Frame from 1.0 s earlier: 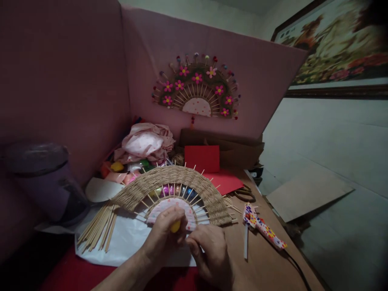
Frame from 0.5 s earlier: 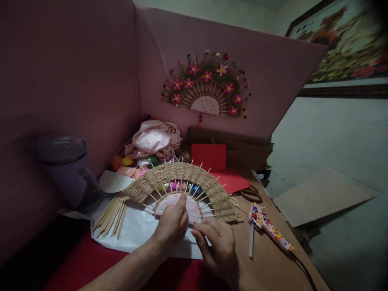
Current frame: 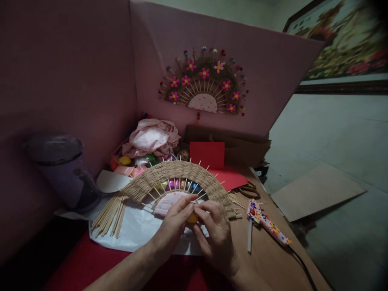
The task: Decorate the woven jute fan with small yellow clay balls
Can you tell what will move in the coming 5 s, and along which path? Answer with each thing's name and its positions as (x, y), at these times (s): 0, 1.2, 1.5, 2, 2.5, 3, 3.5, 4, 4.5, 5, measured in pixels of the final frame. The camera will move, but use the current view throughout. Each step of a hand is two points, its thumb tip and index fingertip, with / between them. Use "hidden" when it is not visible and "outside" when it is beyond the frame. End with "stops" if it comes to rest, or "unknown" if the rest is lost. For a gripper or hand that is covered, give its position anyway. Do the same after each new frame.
yellow clay lump: (192, 218) (189, 209) (192, 206) (194, 207) (193, 208) (192, 209) (191, 209) (190, 210) (189, 209) (187, 208)
left hand: (194, 203)/(199, 198) (199, 210)/(196, 205) (198, 205)/(196, 200) (200, 207)/(198, 205) (198, 207)/(196, 207) (199, 209)/(195, 209) (198, 210)/(193, 210) (198, 209)/(193, 210) (199, 210)/(193, 207) (198, 208)/(193, 206)
right hand: (197, 222)/(193, 209) (202, 215)/(196, 209) (202, 213)/(197, 207) (202, 214)/(198, 210) (200, 213)/(197, 209) stops

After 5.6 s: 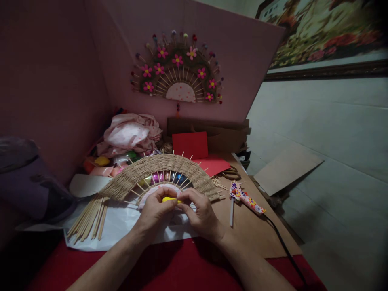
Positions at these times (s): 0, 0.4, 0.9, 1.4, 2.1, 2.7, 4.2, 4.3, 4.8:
yellow clay lump: (170, 200) (164, 199) (164, 201) (164, 205) (162, 198) (164, 208) (166, 216) (167, 213) (178, 200)
left hand: (181, 201)/(175, 196) (172, 192)/(172, 188) (180, 193)/(180, 203) (173, 186)/(176, 198) (177, 192)/(171, 200) (173, 186)/(170, 204) (182, 199)/(176, 210) (180, 196)/(178, 204) (179, 196)/(179, 195)
right hand: (180, 204)/(178, 202) (184, 198)/(181, 193) (182, 200)/(179, 192) (183, 198)/(184, 197) (184, 194)/(183, 193) (187, 192)/(185, 188) (180, 203)/(180, 200) (182, 200)/(181, 200) (185, 196)/(181, 194)

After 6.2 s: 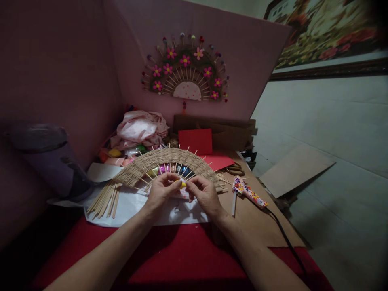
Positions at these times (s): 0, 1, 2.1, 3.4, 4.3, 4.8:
yellow clay lump: (182, 184) (176, 183) (177, 183) hidden (187, 195) (185, 198)
right hand: (187, 181)/(188, 187) (193, 179)/(193, 176) (199, 174)/(190, 172) (194, 179)/(189, 179) (182, 200)/(184, 192) (181, 203)/(182, 195)

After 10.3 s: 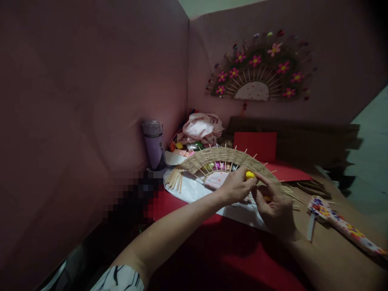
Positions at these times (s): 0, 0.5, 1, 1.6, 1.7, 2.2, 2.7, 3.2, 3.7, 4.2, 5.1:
yellow clay lump: (250, 175) (236, 175) hidden hidden hidden hidden hidden hidden hidden hidden hidden
left hand: (256, 180)/(256, 178) (247, 170)/(247, 179) (255, 176)/(253, 182) (258, 178)/(252, 186) (260, 179)/(253, 187) (257, 178)/(252, 186) (258, 180)/(251, 187) (258, 179)/(252, 187) (258, 180)/(252, 187) stops
right hand: (254, 188)/(254, 174) (252, 185)/(251, 181) (250, 186)/(253, 184) (253, 185)/(254, 184) (254, 185)/(255, 185) (252, 185)/(253, 182) stops

